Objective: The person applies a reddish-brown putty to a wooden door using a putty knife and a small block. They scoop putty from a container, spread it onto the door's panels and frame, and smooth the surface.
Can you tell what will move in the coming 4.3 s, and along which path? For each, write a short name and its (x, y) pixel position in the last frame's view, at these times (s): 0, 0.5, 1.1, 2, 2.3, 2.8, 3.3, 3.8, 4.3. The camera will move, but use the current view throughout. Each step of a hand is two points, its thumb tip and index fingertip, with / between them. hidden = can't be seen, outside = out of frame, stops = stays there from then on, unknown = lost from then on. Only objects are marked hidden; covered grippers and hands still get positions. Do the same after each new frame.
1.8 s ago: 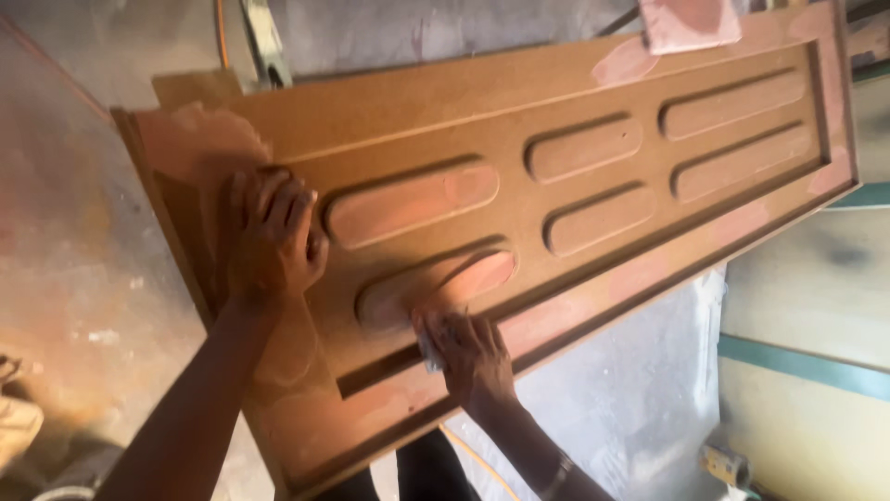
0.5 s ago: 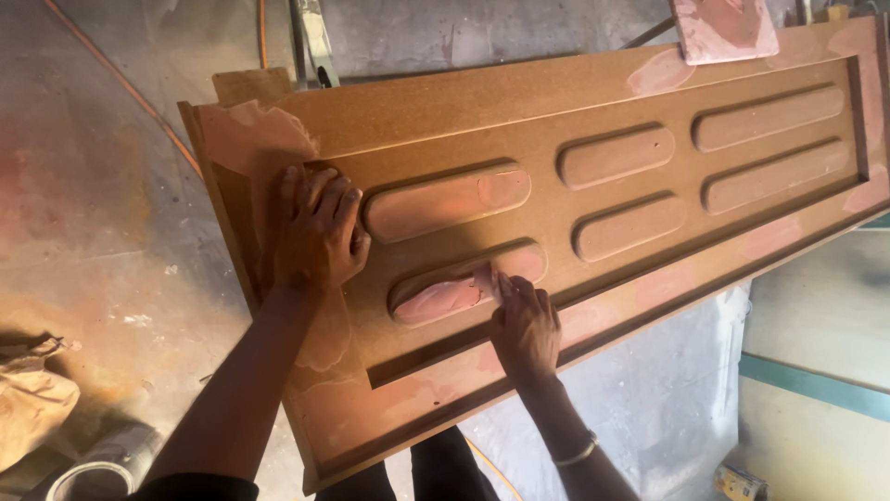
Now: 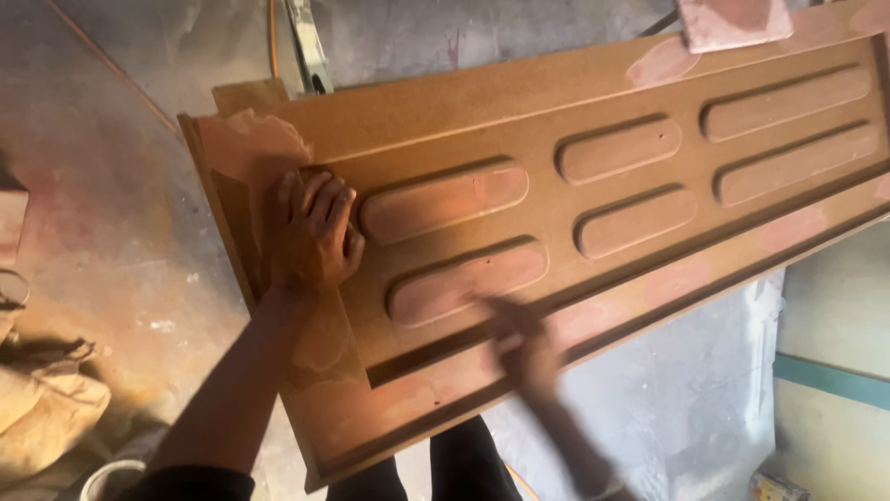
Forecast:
putty-smeared flat metal scraper: (488, 309) (659, 236) (682, 217) (690, 224) (683, 215) (718, 192) (715, 204) (719, 205) (632, 238)
left hand: (348, 226)/(348, 192) (434, 201)/(434, 168) (538, 202)/(547, 162) (557, 206)/(559, 151) (558, 205)/(561, 152) (556, 205)/(561, 155) (559, 197)/(565, 147) (553, 202)/(561, 153) (550, 187)/(550, 144)
right hand: (498, 335)/(479, 299) (672, 249)/(658, 220) (686, 229)/(684, 211) (699, 232)/(683, 212) (692, 240)/(686, 203) (732, 204)/(723, 188) (729, 215)/(717, 202) (721, 222)/(711, 203) (637, 256)/(622, 225)

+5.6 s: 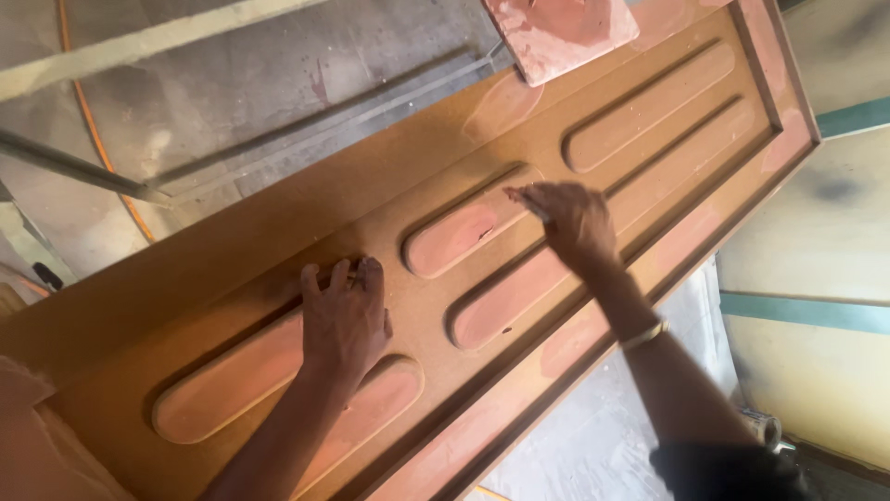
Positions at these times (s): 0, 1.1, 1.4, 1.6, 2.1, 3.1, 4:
putty-smeared flat metal scraper: (527, 202) (540, 177) (485, 232) (432, 300) (627, 57) outside (648, 108)
left hand: (384, 309)/(369, 262) (403, 294)/(392, 246) (398, 296)/(383, 244) (388, 290)/(373, 241) (405, 304)/(379, 252) (417, 290)/(390, 255) (537, 207)/(533, 171)
right hand: (543, 208)/(516, 192) (556, 190)/(548, 172) (487, 244)/(475, 229) (454, 303)/(442, 283) (645, 70)/(635, 60) (578, 0)/(577, 4) (664, 113)/(637, 96)

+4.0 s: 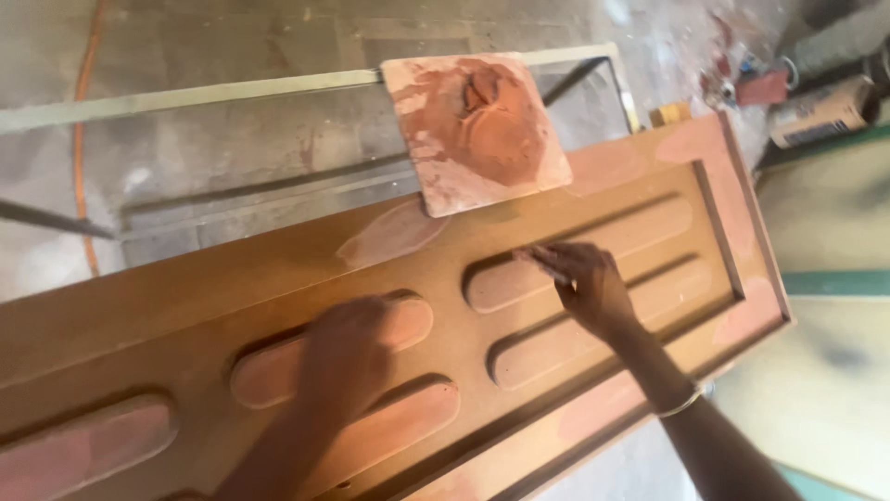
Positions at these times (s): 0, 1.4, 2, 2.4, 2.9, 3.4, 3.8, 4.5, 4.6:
putty-smeared flat metal scraper: (544, 264) (649, 238) (663, 220) (557, 287) (664, 231) (654, 223) (701, 208) (698, 278) (659, 307)
left hand: (388, 352)/(392, 311) (449, 304)/(446, 255) (459, 320)/(457, 265) (497, 298)/(486, 251) (495, 303)/(490, 250) (498, 308)/(491, 253) (509, 298)/(492, 248) (513, 300)/(499, 246) (515, 302)/(503, 244)
right hand: (562, 273)/(530, 251) (662, 252)/(652, 224) (669, 234)/(670, 225) (578, 301)/(573, 277) (681, 255)/(669, 224) (661, 233)/(659, 217) (709, 222)/(694, 202) (710, 305)/(697, 272) (687, 338)/(659, 302)

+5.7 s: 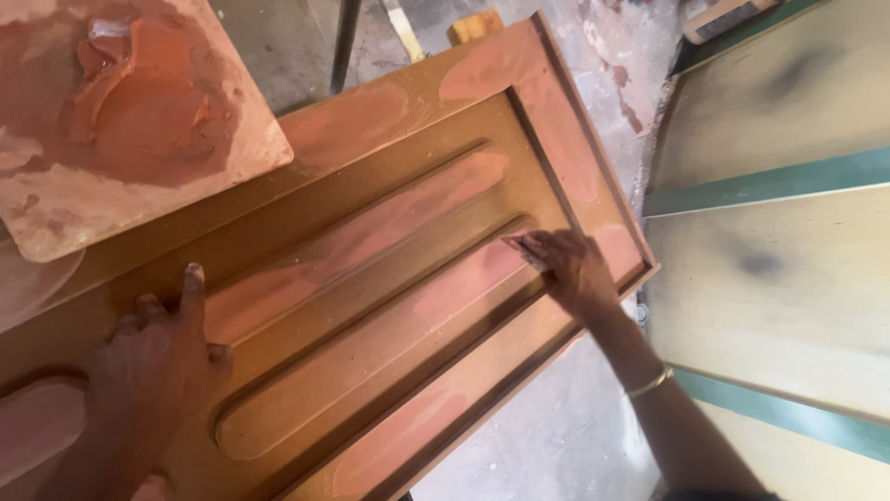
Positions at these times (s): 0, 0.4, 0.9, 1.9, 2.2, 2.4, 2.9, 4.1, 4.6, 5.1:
putty-smeared flat metal scraper: (524, 252) (538, 275) (509, 267) (391, 376) (296, 446) (388, 369) (282, 453) (370, 367) (169, 125) (135, 74)
left hand: (209, 345)/(189, 268) (209, 362)/(174, 279) (305, 426)/(305, 373) (230, 454)/(231, 389) (197, 481)/(197, 415) (190, 479)/(190, 417) (178, 461)/(185, 394) (196, 442)/(211, 378) (212, 461)/(200, 391) (216, 468)/(162, 392)
right hand: (545, 267)/(521, 239) (552, 281)/(519, 262) (520, 291)/(498, 261) (427, 379)/(389, 349) (334, 455)/(298, 425) (396, 391)/(384, 362) (309, 468)/(262, 443) (380, 380)/(368, 357) (197, 129)/(162, 104) (148, 76)/(166, 74)

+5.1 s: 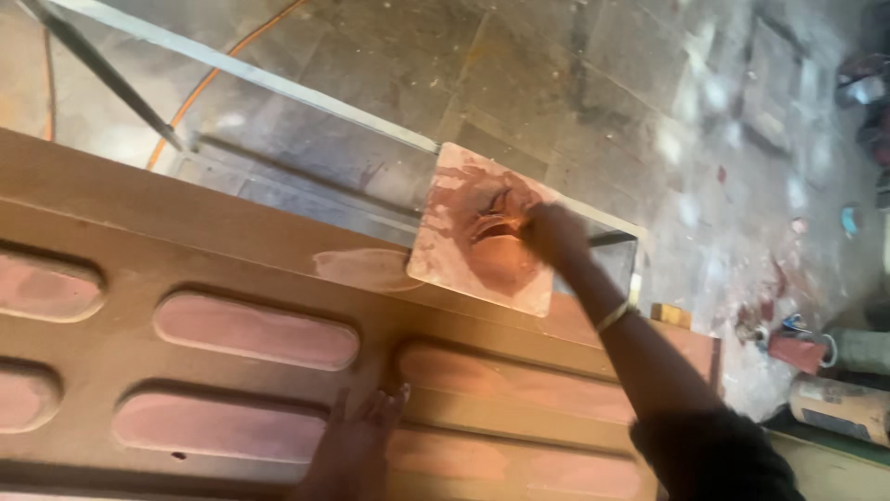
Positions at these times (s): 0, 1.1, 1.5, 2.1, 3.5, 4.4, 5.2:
putty-smeared flat metal scraper: (517, 225) (474, 214) (471, 235) (453, 273) (678, 434) outside outside
left hand: (381, 452)/(404, 383) (388, 457)/(407, 399) (379, 471)/(404, 394) (377, 459)/(398, 390) (564, 472)/(576, 427) (570, 473)/(583, 430) (562, 469)/(571, 424)
right hand: (525, 233)/(527, 233) (471, 228)/(474, 228) (462, 251)/(467, 246) (460, 282)/(465, 281) (689, 440)/(687, 445) outside outside

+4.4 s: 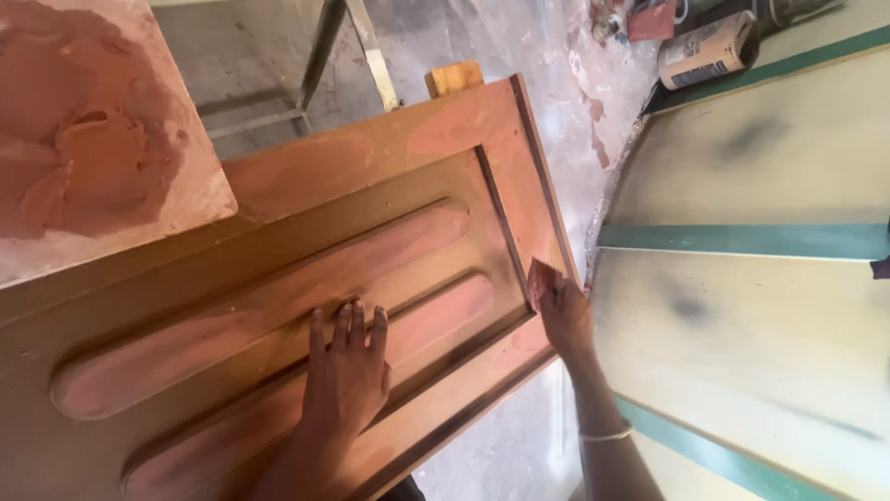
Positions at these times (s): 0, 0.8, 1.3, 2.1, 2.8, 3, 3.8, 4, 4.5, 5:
putty-smeared flat metal scraper: (542, 283) (554, 289) (342, 351) hidden outside outside hidden hidden hidden outside
left hand: (383, 362)/(379, 306) (380, 359)/(369, 305) (208, 486)/(171, 441) outside outside outside outside outside outside outside
right hand: (549, 283)/(558, 286) (556, 293)/(545, 285) (357, 366)/(339, 312) unknown

